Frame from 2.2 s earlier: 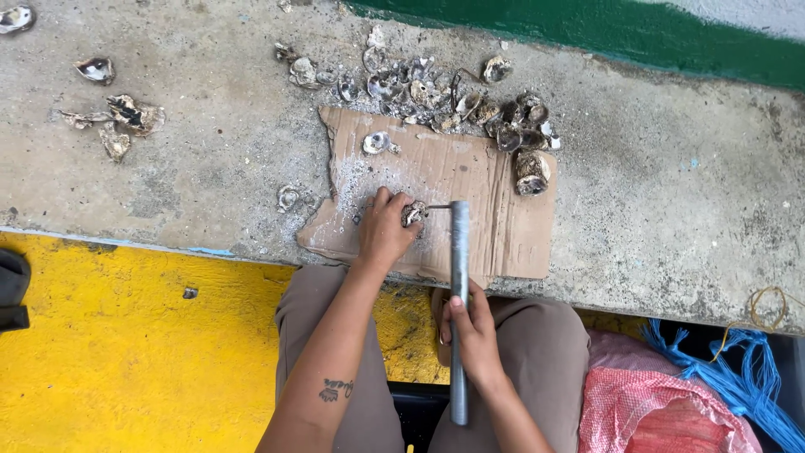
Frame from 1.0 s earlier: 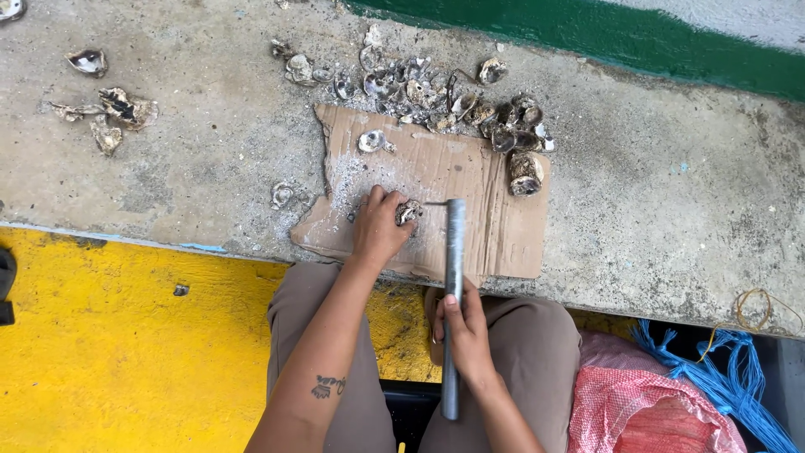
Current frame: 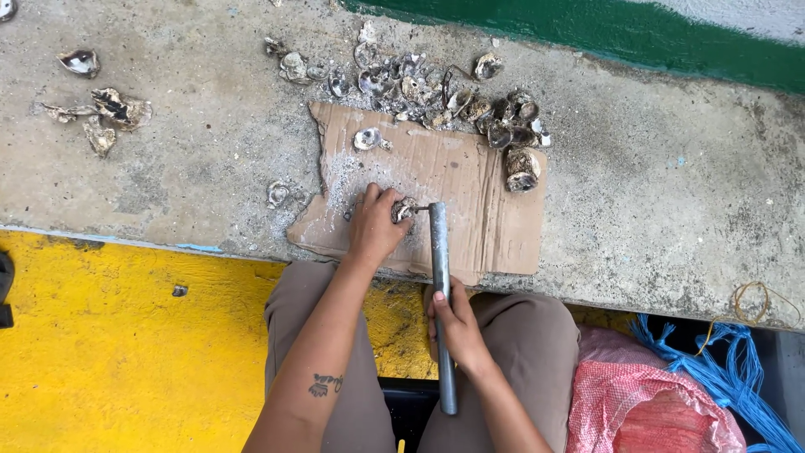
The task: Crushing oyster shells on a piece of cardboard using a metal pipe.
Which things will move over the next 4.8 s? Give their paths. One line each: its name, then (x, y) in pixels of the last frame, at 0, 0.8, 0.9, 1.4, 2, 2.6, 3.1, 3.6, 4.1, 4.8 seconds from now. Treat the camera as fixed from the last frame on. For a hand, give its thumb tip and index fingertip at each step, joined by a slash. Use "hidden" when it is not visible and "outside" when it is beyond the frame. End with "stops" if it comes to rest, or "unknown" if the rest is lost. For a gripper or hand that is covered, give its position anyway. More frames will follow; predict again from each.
metal pipe with spike: (443, 308) (444, 306) (447, 306) (457, 301) (446, 304) (457, 300) (445, 308) stops
right hand: (438, 294)/(438, 278) (440, 291)/(439, 275) (441, 293)/(439, 277) (451, 294)/(453, 273) (440, 290)/(440, 274) (450, 293)/(457, 271) (442, 291)/(446, 270) stops

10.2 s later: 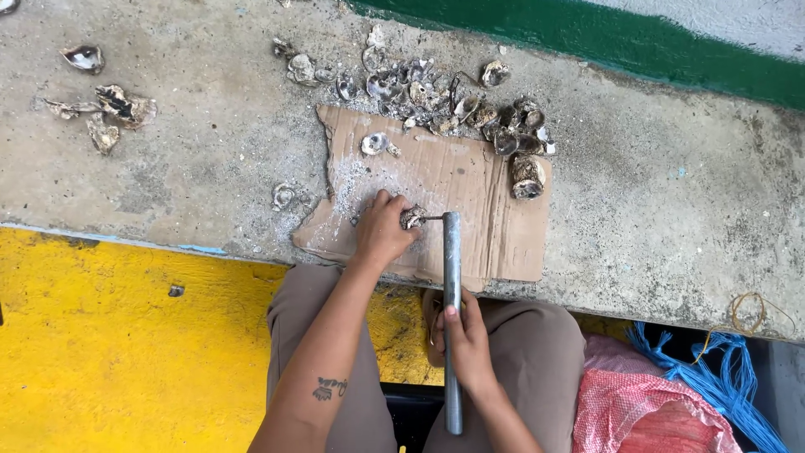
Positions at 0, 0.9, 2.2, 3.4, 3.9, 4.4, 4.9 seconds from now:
metal pipe with spike: (453, 322) (450, 323) (455, 319) (448, 327) (449, 325) (452, 322) (467, 311)
right hand: (450, 309)/(449, 289) (450, 305)/(451, 288) (455, 303)/(455, 287) (446, 303)/(444, 288) (450, 308)/(450, 294) (446, 308)/(448, 289) (468, 303)/(469, 283)

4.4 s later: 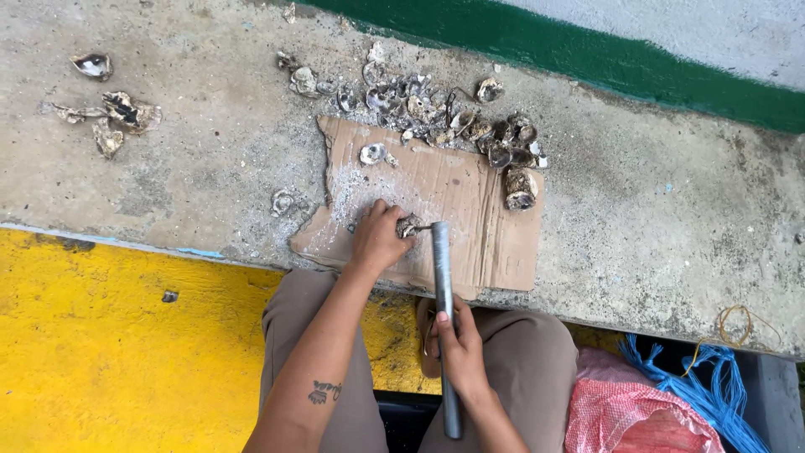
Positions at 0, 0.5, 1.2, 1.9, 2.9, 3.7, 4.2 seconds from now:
metal pipe with spike: (445, 330) (460, 319) (456, 325) (449, 326) stops
elongated grey-brown oyster shell: (407, 226) (406, 218) (385, 205) (126, 76) (165, 78) stops
rough brown oyster shell: (519, 185) (519, 185) (519, 185) (519, 185) (542, 187) (403, 226) (399, 227)
left hand: (413, 241)/(401, 216) (411, 235)/(399, 206) (375, 195)/(389, 196) (268, 114)/(248, 89) (537, 193)/(529, 169) (395, 235)/(392, 204) (393, 235)/(384, 209)
right hand: (439, 316)/(441, 298) (461, 311)/(462, 292) (460, 302)/(458, 289) (450, 301)/(446, 288) (441, 311)/(435, 296) (432, 317)/(440, 296) (435, 317)/(445, 294)

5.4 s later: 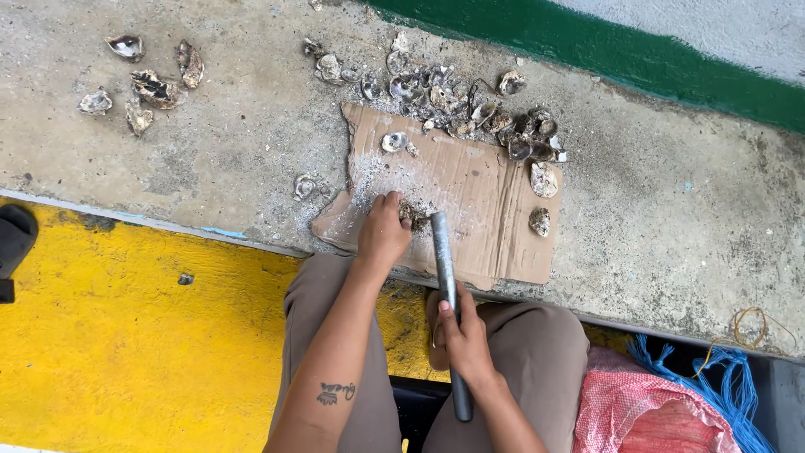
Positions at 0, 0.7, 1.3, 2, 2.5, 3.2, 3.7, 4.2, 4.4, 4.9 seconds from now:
metal pipe with spike: (450, 316) (452, 316) (450, 318) (454, 318) (452, 318) (450, 316) (465, 309) (463, 305) (460, 300) (446, 299)
right hand: (441, 304)/(451, 283) (443, 305)/(452, 284) (441, 304)/(451, 283) (445, 304)/(455, 282) (445, 304)/(453, 282) (442, 304)/(451, 282) (459, 299)/(466, 278) (459, 292)/(463, 272) (455, 288)/(460, 268) (440, 285)/(448, 266)

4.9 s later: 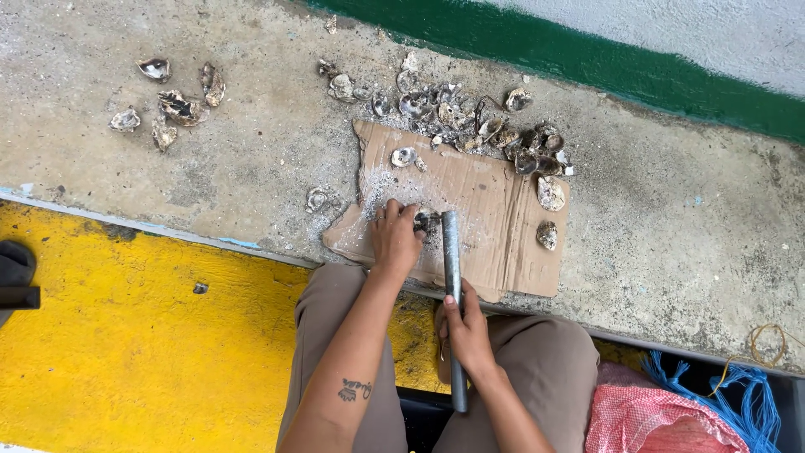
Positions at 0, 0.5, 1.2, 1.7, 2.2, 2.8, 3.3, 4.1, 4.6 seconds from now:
metal pipe with spike: (454, 311) (459, 305) (458, 305) (468, 312) (458, 312) (461, 311) (455, 309) (474, 316) (468, 317)
rough brown oyster shell: (425, 223) (426, 220) (424, 221) (426, 220) (220, 74) (223, 39) stops
small grey-white oyster shell: (547, 234) (547, 234) (547, 234) (547, 234) (547, 234) (562, 235) (559, 243) (423, 223) (416, 226)
left hand: (421, 235)/(414, 207) (421, 233)/(414, 205) (420, 235)/(412, 207) (433, 236)/(419, 220) (228, 104)/(231, 112) (563, 239)/(542, 209) (559, 249)/(554, 235) (411, 230)/(418, 207) (407, 230)/(412, 210)
right hand: (448, 297)/(456, 277) (452, 297)/(459, 275) (450, 297)/(460, 275) (465, 297)/(468, 280) (462, 294)/(463, 278) (455, 294)/(464, 275) (445, 298)/(452, 281) (467, 307)/(469, 286) (459, 308)/(468, 286)

